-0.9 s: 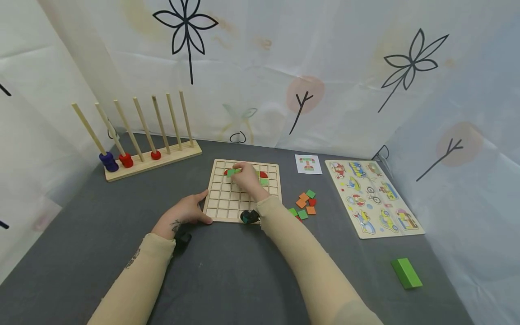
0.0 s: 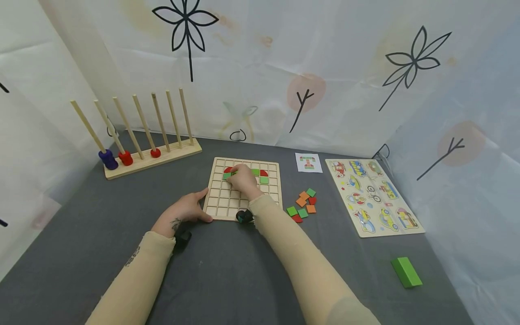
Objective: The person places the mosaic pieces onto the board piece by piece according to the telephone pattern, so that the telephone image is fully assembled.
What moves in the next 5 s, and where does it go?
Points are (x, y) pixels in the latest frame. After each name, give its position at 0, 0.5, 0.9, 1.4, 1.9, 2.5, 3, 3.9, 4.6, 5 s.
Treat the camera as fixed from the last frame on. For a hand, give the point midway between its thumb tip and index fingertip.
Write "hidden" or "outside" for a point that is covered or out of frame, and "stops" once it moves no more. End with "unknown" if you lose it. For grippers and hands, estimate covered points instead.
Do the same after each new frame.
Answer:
orange square mosaic tile: (311, 209) (311, 209) (311, 209) (311, 209) (311, 209) (312, 210) (306, 198) (251, 175) (246, 178) (246, 179)
right hand: (226, 175) (227, 175) (242, 161) (287, 170) (305, 194) (311, 213) (305, 202) (249, 174) (245, 177) (245, 177)

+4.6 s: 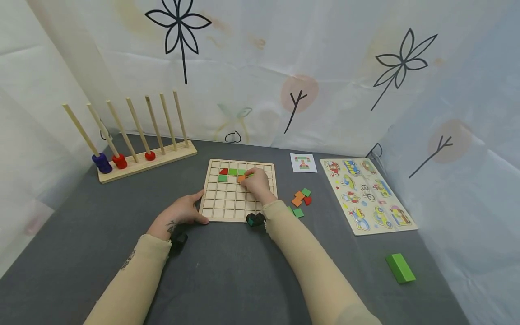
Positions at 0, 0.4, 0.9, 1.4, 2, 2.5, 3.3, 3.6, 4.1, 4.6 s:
orange square mosaic tile: (297, 202) (297, 202) (297, 202) (297, 202) (297, 202) (297, 200) (265, 183) (251, 183) (244, 186) (241, 187)
right hand: (240, 178) (241, 178) (262, 168) (294, 187) (297, 201) (297, 201) (262, 183) (250, 183) (241, 184) (240, 185)

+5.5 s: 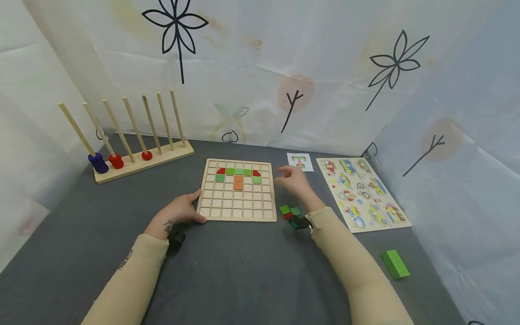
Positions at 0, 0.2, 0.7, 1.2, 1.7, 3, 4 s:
orange square mosaic tile: hidden hidden (297, 193) (295, 196) (275, 185) (240, 194) (238, 194)
right hand: (275, 175) (285, 182) (296, 193) (296, 198) (271, 186) (239, 194) (263, 184)

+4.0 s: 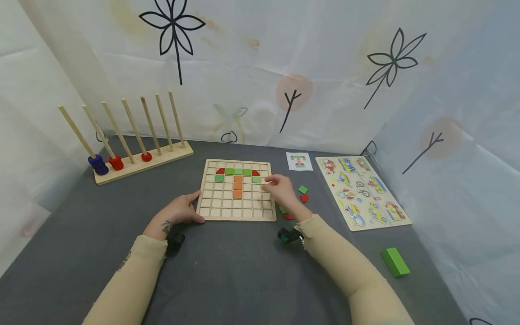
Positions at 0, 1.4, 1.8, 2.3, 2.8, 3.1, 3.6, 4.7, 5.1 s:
red quarter-circle mosaic tile: (304, 198) hidden (289, 186) (254, 189) (246, 192) stops
right hand: (262, 184) (302, 198) (285, 190) (252, 190) (244, 194) (244, 194) (246, 191) (286, 217) (286, 218)

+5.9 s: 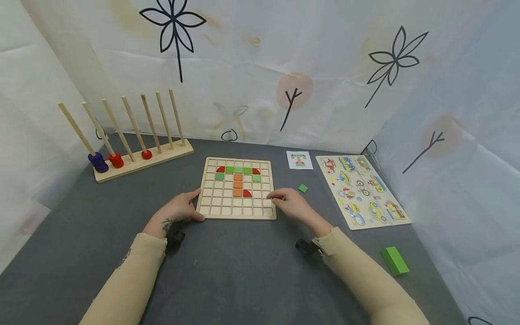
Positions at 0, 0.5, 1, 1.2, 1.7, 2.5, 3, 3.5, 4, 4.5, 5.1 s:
red quarter-circle mosaic tile: (273, 198) (239, 184) (226, 192) stops
green square mosaic tile: (302, 188) (302, 188) (302, 188) (302, 188) (302, 188) (302, 188) (302, 188) (303, 188) (303, 187) (279, 182) (252, 197)
right hand: (268, 199) (238, 185) (226, 190) (226, 191) (226, 193) (259, 166) (303, 176) (303, 189) (303, 192) (278, 183) (252, 200)

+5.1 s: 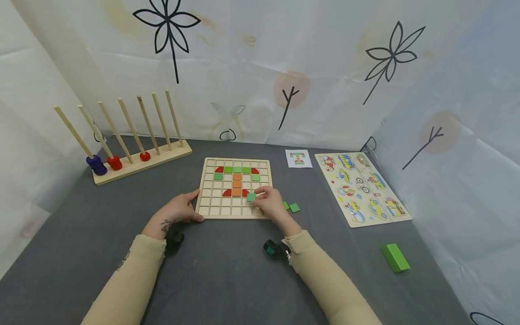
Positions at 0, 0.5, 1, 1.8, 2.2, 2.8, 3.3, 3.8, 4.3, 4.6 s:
green square mosaic tile: (294, 208) (294, 208) (294, 208) (294, 207) (294, 208) (275, 195) (245, 196) (240, 201) stops
right hand: (250, 200) (247, 201) (249, 198) (294, 204) (295, 209) (274, 198) (244, 199) (237, 201) (235, 199) (250, 184)

